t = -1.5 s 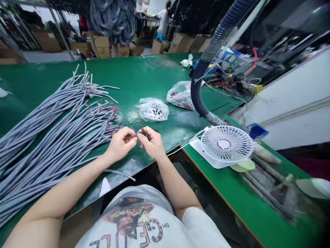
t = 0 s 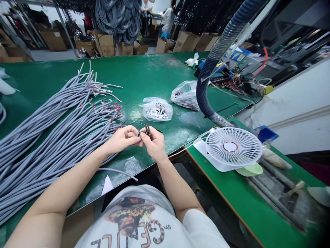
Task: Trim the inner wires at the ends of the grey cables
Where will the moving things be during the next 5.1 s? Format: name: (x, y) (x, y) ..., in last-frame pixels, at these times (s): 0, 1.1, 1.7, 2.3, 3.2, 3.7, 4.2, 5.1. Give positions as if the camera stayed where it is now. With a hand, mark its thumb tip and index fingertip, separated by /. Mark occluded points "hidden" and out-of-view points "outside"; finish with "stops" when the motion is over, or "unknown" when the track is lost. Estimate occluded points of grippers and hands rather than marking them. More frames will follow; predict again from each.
black thread snips: (148, 132) (151, 147) (151, 148) (150, 150) (149, 154) (152, 153) (154, 152) (157, 153)
grey cable with exposed coloured wires: (139, 136) (141, 146) (140, 150) (138, 152) (137, 155) (138, 154) stops
left hand: (142, 138)/(138, 136) (143, 151)/(147, 142) (140, 150)/(146, 135) (139, 147)/(143, 141) (144, 148)/(142, 150) (148, 146)/(145, 147) (151, 145)/(147, 146) (153, 144)/(149, 146)
right hand: (141, 133)/(140, 135) (148, 149)/(144, 146) (147, 150)/(143, 147) (146, 151)/(142, 149) (144, 154)/(142, 154) (147, 155)/(143, 152) (150, 154)/(146, 153) (152, 153)/(149, 157)

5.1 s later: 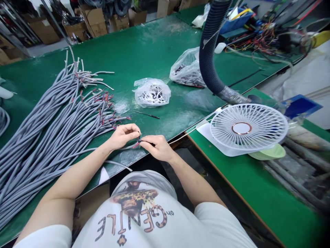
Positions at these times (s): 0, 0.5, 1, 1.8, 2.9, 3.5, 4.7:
black thread snips: (146, 143) (147, 142) (151, 132) (155, 138) (151, 127) (158, 126) (148, 137)
grey cable with exposed coloured wires: (130, 147) (130, 148) (128, 143) (138, 146) (135, 139) stops
left hand: (140, 134)/(138, 136) (140, 132)/(138, 134) (150, 100)/(147, 101) (139, 147)/(139, 146) (136, 141)/(136, 141) stops
right hand: (140, 143)/(140, 148) (140, 143)/(139, 147) (146, 133)/(143, 131) (145, 143)/(145, 143) (142, 127)/(141, 132) (147, 128)/(144, 128) (139, 137)/(140, 140)

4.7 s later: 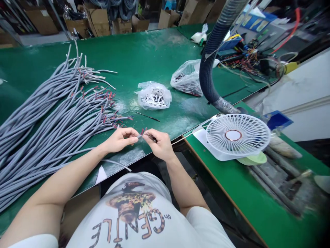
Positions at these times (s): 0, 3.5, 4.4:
black thread snips: (152, 138) hidden (158, 134)
grey cable with exposed coloured wires: (139, 137) (132, 131) (116, 100)
left hand: (139, 140)/(138, 140) (136, 134)/(133, 131) (117, 107)/(119, 100)

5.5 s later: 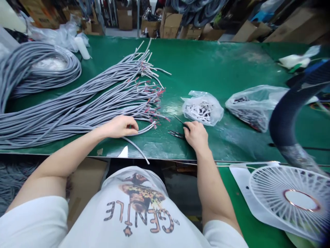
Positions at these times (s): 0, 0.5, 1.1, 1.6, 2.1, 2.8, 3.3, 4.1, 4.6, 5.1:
thin black-handled metal pick: (180, 122) (197, 121) (164, 134) (159, 130) (159, 130) (159, 131) (158, 129) (157, 129) hidden hidden
grey cable with plain end: (137, 147) (153, 137) (151, 126) (152, 125) (152, 125) (153, 127) (151, 124) stops
left hand: (140, 134)/(139, 133) (148, 138)/(147, 136) (152, 128)/(154, 129) (150, 126)/(154, 127) (150, 126)/(154, 127) (150, 128)/(155, 127) (150, 123)/(154, 126) (150, 128)/(150, 127) unknown
right hand: (186, 128)/(184, 124) (197, 130)/(194, 123) (165, 138)/(160, 132) (160, 135)/(156, 129) (160, 134)/(155, 128) (160, 134)/(155, 128) (160, 133)/(156, 127) stops

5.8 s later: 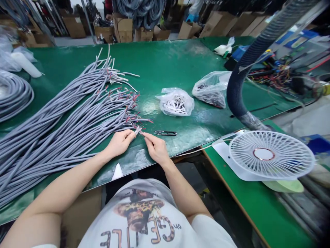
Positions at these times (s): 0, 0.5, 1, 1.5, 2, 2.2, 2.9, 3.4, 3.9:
thin black-handled metal pick: (143, 134) (143, 138) (142, 137) (141, 137) (147, 137) (147, 137) (147, 139) stops
right hand: (146, 139)/(139, 134) (146, 143)/(139, 141) (145, 140)/(139, 138) (141, 139)/(138, 142) (151, 140)/(147, 140) (150, 141)/(146, 141) stops

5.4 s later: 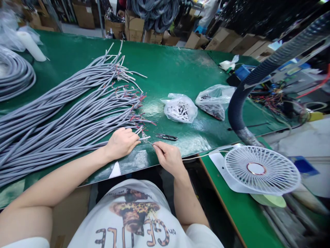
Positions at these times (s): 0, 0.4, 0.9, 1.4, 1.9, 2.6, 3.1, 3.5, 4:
thin black-handled metal pick: (152, 143) (152, 143) (149, 143) (157, 140) (154, 144) (155, 144) (153, 143) (152, 143) (158, 148)
left hand: (140, 142)/(135, 141) (141, 142)/(136, 141) (141, 142)/(136, 141) (140, 141)/(141, 141) (141, 143)/(142, 141) (141, 143)/(143, 144) (140, 142)/(140, 144) (139, 142)/(144, 143) (139, 138)/(147, 136)
right hand: (155, 146)/(151, 147) (155, 146)/(151, 148) (149, 143)/(147, 148) (160, 143)/(156, 143) (155, 146)/(152, 147) (154, 146)/(154, 147) (151, 144)/(154, 144) (151, 143)/(154, 143) (150, 150)/(153, 151)

